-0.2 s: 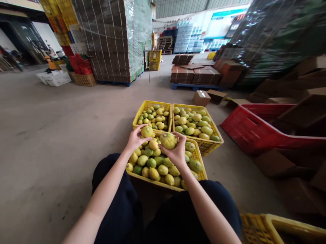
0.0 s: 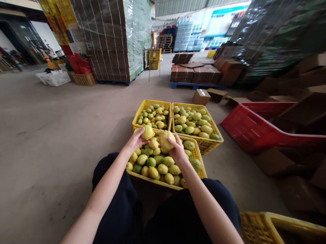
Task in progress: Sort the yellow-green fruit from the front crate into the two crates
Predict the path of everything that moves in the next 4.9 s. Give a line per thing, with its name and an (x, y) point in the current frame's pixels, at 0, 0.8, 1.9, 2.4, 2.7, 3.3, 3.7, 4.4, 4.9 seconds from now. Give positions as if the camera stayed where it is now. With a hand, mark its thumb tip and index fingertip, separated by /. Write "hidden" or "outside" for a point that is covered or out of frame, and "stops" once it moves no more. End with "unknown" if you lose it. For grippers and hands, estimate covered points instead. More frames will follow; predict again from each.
large ridged pale yellow lemon: (167, 140) (196, 147) (184, 154) (200, 117) (194, 118) stops
left hand: (146, 128)/(149, 127) (154, 136)/(152, 140) (143, 161)/(143, 160) (150, 157)/(149, 154) (150, 156)/(147, 152) (155, 168)/(153, 163) (138, 185)/(139, 176) (139, 172)/(139, 168) (141, 156)/(141, 153)
right hand: (166, 138)/(169, 135) (203, 138)/(195, 138) (185, 146)/(185, 149) (195, 117)/(199, 115) unknown

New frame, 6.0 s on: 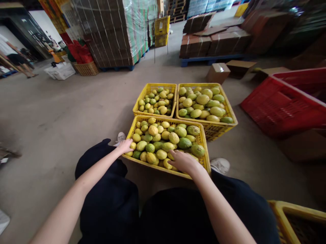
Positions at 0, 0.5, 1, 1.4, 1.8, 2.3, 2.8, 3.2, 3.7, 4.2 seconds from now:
oval golden yellow lemon: (174, 138) (174, 138) (174, 138) (174, 138) (174, 138) (171, 140) (181, 139) (173, 141) (165, 137) (167, 135)
plump smooth yellow lemon: hidden hidden hidden hidden hidden hidden hidden (138, 135) (147, 131) (152, 133)
left hand: (133, 151)/(132, 144) (128, 152)/(129, 146) (130, 151)/(129, 145) (131, 150)/(131, 145) (135, 148)/(134, 142) (150, 131)/(150, 133) (134, 142)/(140, 137) (136, 138)/(141, 132) (143, 127)/(149, 129) (147, 131)/(150, 130)
right hand: (169, 161)/(169, 156) (168, 162)/(168, 157) (167, 163)/(167, 157) (167, 162)/(167, 157) (164, 160)/(164, 153) (160, 140)/(167, 136) (173, 134)/(178, 135) (166, 138)/(173, 137) (163, 136)/(164, 134) (165, 134)/(168, 133)

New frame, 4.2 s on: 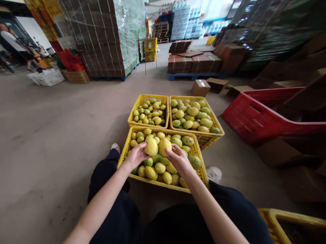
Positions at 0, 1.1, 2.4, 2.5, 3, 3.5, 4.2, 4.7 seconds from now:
oval golden yellow lemon: (165, 147) (163, 149) (164, 149) (164, 149) (170, 153) (165, 156) (163, 162) (163, 165)
plump smooth yellow lemon: (151, 146) (149, 146) (146, 149) (146, 149) (148, 152) stops
left hand: (145, 144)/(149, 143) (152, 146)/(152, 143) (143, 138)/(154, 146) (143, 138)/(154, 146) (145, 141)/(152, 145) unknown
right hand: (166, 148)/(167, 147) (162, 152)/(165, 146) (164, 149)/(165, 146) (164, 149)/(165, 146) (165, 147)/(164, 146) (157, 153)/(160, 151) (159, 152)/(157, 157) (159, 156)/(158, 159)

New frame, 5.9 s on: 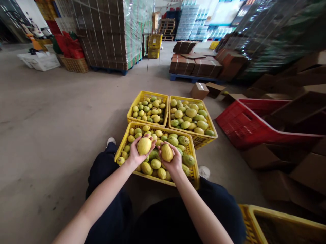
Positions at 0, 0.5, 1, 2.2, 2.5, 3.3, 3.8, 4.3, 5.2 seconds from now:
oval golden yellow lemon: (167, 152) (168, 153) (161, 151) hidden hidden (156, 150) (155, 149) (151, 145) (144, 143)
plump smooth yellow lemon: (144, 146) (141, 145) (146, 148) (150, 155) (155, 152) (164, 147) (168, 146) (167, 148) (165, 153)
left hand: (142, 137)/(148, 133) (137, 137)/(140, 132) (143, 137)/(148, 135) (149, 144)/(158, 141) (152, 142)/(157, 137) (153, 142)/(157, 137) (151, 139)/(157, 138) (146, 136)/(150, 132) (143, 136)/(147, 131)
right hand: (168, 145)/(167, 143) (170, 145)/(168, 144) (162, 144)/(159, 142) (142, 156)/(151, 145) (150, 151)/(155, 142) (160, 144)/(163, 139) (162, 143)/(167, 137) unknown

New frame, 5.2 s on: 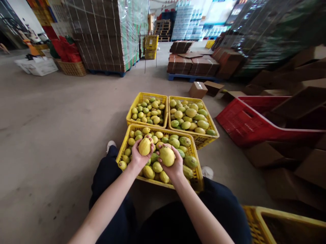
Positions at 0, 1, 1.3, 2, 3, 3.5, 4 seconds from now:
oval golden yellow lemon: (145, 146) (144, 146) (160, 181) hidden hidden hidden hidden
plump smooth yellow lemon: (167, 157) (171, 157) (180, 163) (198, 171) (190, 164) (188, 115) (188, 117)
left hand: (143, 139)/(147, 134) (143, 140)/(148, 136) (166, 177)/(168, 180) unknown
right hand: (171, 145)/(164, 145) (174, 148)/(169, 146) (182, 155)/(179, 152) (197, 161)/(195, 158) (187, 161)/(188, 159) (184, 119)/(185, 114) (177, 137)/(178, 130)

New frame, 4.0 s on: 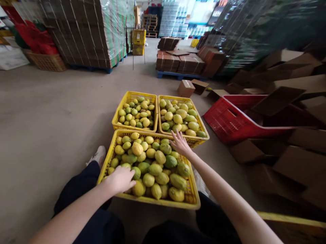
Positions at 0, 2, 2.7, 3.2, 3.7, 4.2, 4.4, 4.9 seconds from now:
bumpy yellow lemon: (137, 148) hidden (131, 136) (145, 152) (144, 155) (144, 155) (142, 148) (133, 143)
light green lemon: (166, 148) (176, 166) (173, 156) (167, 155) (168, 160) (168, 158) (165, 149) (165, 150)
right hand: (167, 142)/(168, 134) (178, 155)/(174, 155) (178, 150)/(174, 148) (171, 144)/(167, 145) (172, 145)/(169, 150) (171, 146)/(167, 147) (170, 146)/(163, 140) (169, 143)/(159, 145)

